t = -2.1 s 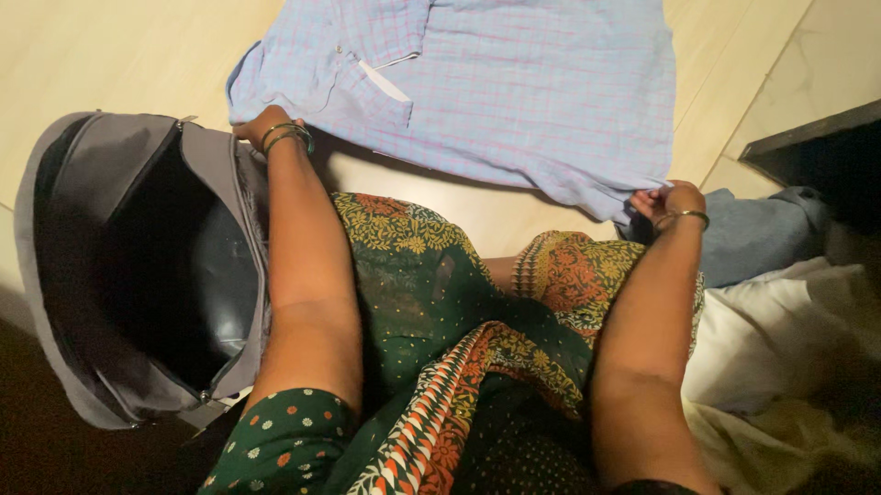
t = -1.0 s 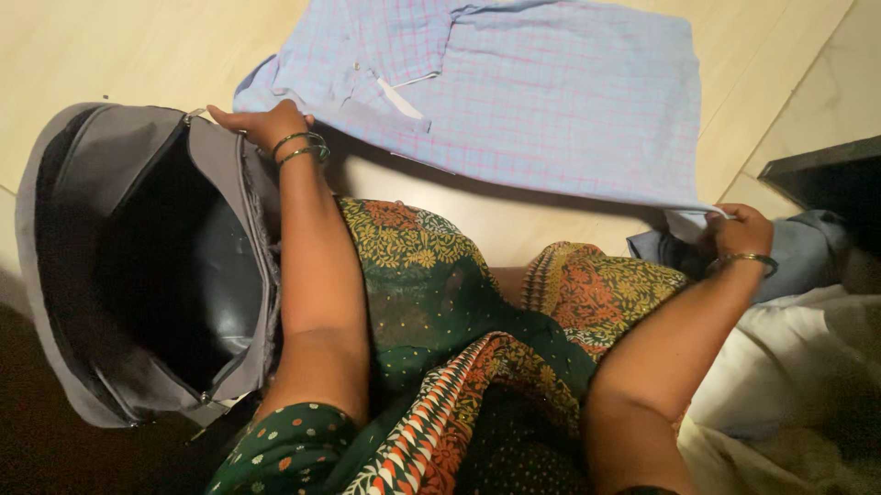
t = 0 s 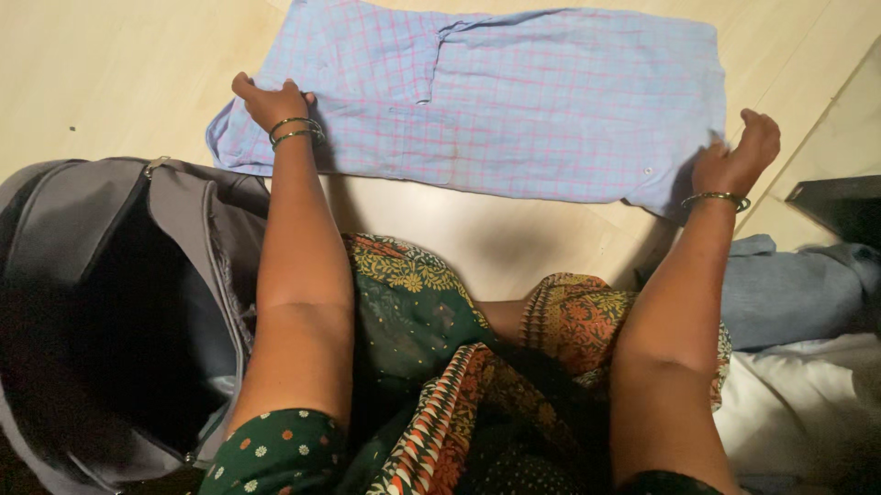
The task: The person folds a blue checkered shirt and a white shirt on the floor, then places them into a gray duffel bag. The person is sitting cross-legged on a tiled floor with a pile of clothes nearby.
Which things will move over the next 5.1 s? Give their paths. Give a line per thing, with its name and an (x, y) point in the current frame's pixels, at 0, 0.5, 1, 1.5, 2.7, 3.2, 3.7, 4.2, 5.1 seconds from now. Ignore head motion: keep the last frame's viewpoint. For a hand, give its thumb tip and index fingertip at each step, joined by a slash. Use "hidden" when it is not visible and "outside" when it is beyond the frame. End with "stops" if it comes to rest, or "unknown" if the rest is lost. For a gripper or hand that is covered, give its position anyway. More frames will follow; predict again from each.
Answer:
blue checkered shirt: (489, 107) (486, 108) (483, 105) (477, 106) (481, 122) (479, 122) (482, 117) (492, 159) (475, 162)
left hand: (284, 85)/(242, 75) (357, 92)/(330, 64) (381, 114)/(359, 79) (459, 196)/(459, 132) (454, 206)/(462, 157) (367, 30)/outside (316, 10)/outside (346, 92)/(339, 98) (469, 182)/(454, 146)
right hand: (723, 152)/(740, 122) (630, 144)/(656, 118) (724, 160)/(742, 156) (690, 203)/(720, 197) (625, 192)/(639, 162) (694, 76)/(712, 49) (719, 47)/(725, 24) (743, 163)/(741, 161) (582, 173)/(599, 150)

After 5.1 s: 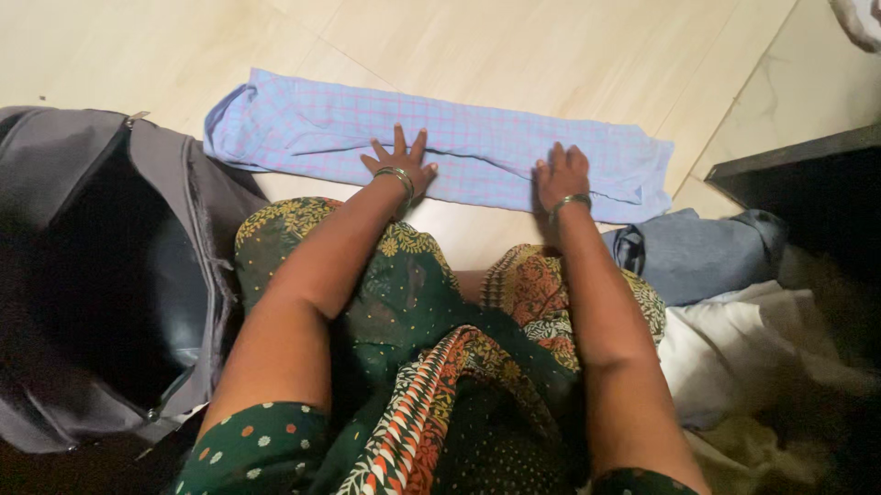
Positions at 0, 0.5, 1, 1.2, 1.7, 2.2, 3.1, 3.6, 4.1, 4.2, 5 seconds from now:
blue checkered shirt: (440, 148) (436, 141) (426, 141) (430, 141) (432, 142) (432, 143) (432, 139) (431, 136) (424, 129) (413, 126) (399, 122)
left hand: (433, 166)/(419, 130) (422, 158)/(407, 116) stops
right hand: (543, 164)/(560, 143) (626, 163)/(655, 148) (652, 152)/(668, 165) (670, 143)/(684, 151) (689, 156)/(717, 123) (655, 134)/(678, 121) (644, 174)/(687, 180) (637, 184)/(657, 178) (625, 161)/(641, 145) (586, 153)/(600, 139) (568, 166)/(572, 162)

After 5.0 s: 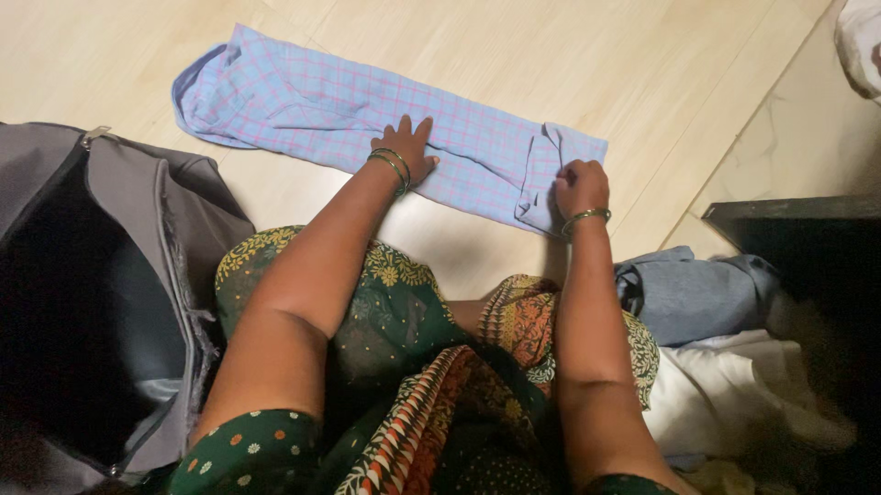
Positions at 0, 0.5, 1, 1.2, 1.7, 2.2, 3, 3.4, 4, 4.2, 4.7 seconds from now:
left hand: (436, 162)/(428, 117) (434, 162)/(426, 120) (433, 161)/(423, 124) (432, 162)/(424, 127) (434, 160)/(424, 129) stops
right hand: (562, 180)/(567, 176) (602, 166)/(606, 158) (565, 157)/(579, 151) (560, 149)/(577, 150) (607, 141)/(613, 144) (598, 143)/(600, 145) (568, 203)/(573, 188) (583, 190)/(584, 173) (571, 185)/(564, 168) (573, 204)/(552, 200) (567, 187)/(560, 175)

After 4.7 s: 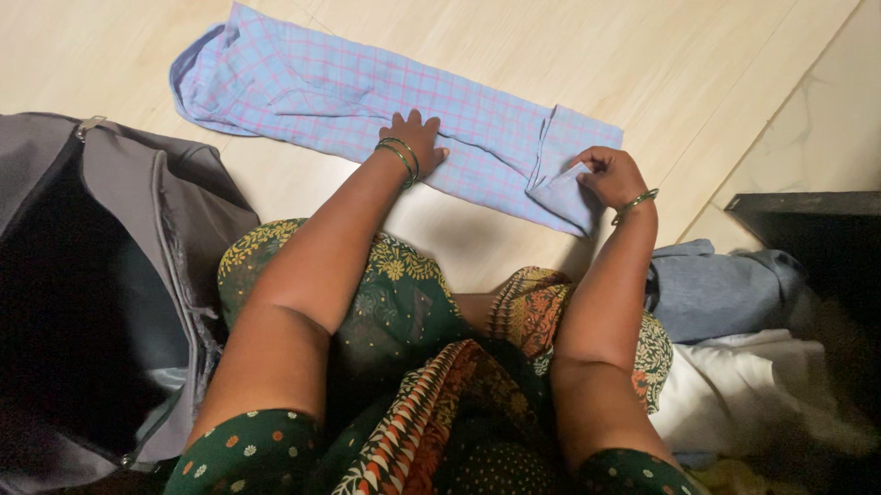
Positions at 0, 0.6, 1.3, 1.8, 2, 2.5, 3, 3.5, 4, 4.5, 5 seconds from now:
blue checkered shirt: (395, 113) (394, 113) (397, 117) (431, 125) (414, 123) (409, 125) (406, 122) (404, 125) (406, 125) (450, 137) (425, 132)
left hand: (446, 154)/(433, 127) (458, 142)/(443, 120) (459, 183)/(459, 138) (492, 168)/(494, 139) (493, 162)/(492, 137) (489, 172)/(485, 144) (470, 169)/(475, 137) (466, 166)/(470, 135) (469, 165)/(472, 135) (491, 155)/(492, 130) (504, 149)/(506, 137)
right hand: (577, 180)/(570, 168) (613, 150)/(619, 150) (568, 184)/(601, 180) (601, 182)/(633, 164) (555, 164)/(589, 143) (573, 144)/(577, 132) (494, 161)/(502, 129) (563, 158)/(589, 157) (542, 171)/(560, 166) (577, 173)/(603, 167) (537, 143)/(540, 136)

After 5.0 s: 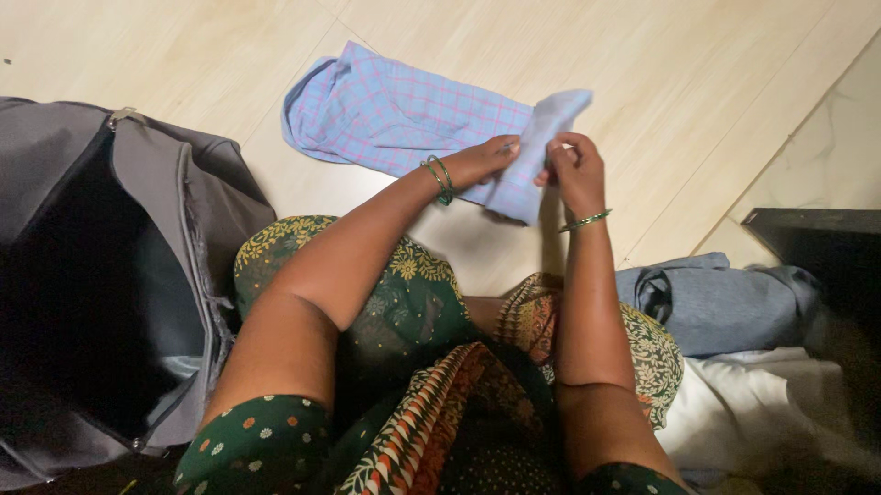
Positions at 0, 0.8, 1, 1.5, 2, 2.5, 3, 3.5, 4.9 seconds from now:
blue checkered shirt: (440, 133) (421, 126) (419, 124) (425, 126) (477, 152) (481, 174) (461, 164) (459, 160) (464, 173)
left hand: (518, 152)/(520, 141) (466, 150)/(454, 126) (476, 157)/(470, 118) (482, 189)/(486, 136) (505, 189)/(525, 166) (498, 131)/(502, 160) (458, 141)/(447, 119) (436, 137)/(400, 113) (453, 154)/(406, 138)
right hand: (551, 147)/(553, 141) (486, 168)/(486, 134) (485, 168)/(486, 136) (520, 152)/(553, 137) (540, 162)/(594, 131) (500, 175)/(527, 131) (484, 182)/(491, 139) (446, 194)/(448, 153) (484, 172)/(517, 156)

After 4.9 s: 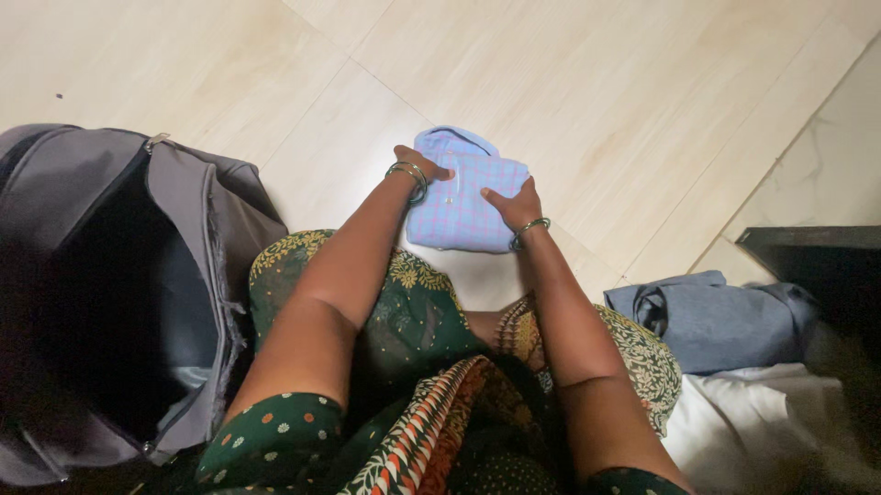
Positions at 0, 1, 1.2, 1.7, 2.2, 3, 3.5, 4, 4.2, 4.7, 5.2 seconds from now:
blue checkered shirt: (465, 193) (505, 269) (508, 297) (447, 369) (54, 427) (195, 337) (199, 317) (230, 363) stops
left hand: (454, 174)/(409, 159) (521, 282)/(476, 226) (526, 305)/(478, 236) (463, 308)/(410, 246) (146, 298)/(36, 299) (227, 279)/(161, 290) (237, 286)/(215, 256) (228, 248)/(189, 240) (321, 226)/(296, 204) (469, 269)/(470, 247) (474, 263)/(473, 244)
right hand: (484, 192)/(516, 177) (516, 268)/(541, 243) (521, 315)/(541, 268) (501, 376)/(518, 321) (534, 307)/(540, 280) (510, 293)/(514, 274) (518, 300)/(525, 279) (742, 413)/(766, 421) (735, 416)/(759, 426) (739, 404)/(769, 414) (757, 349)/(800, 348)

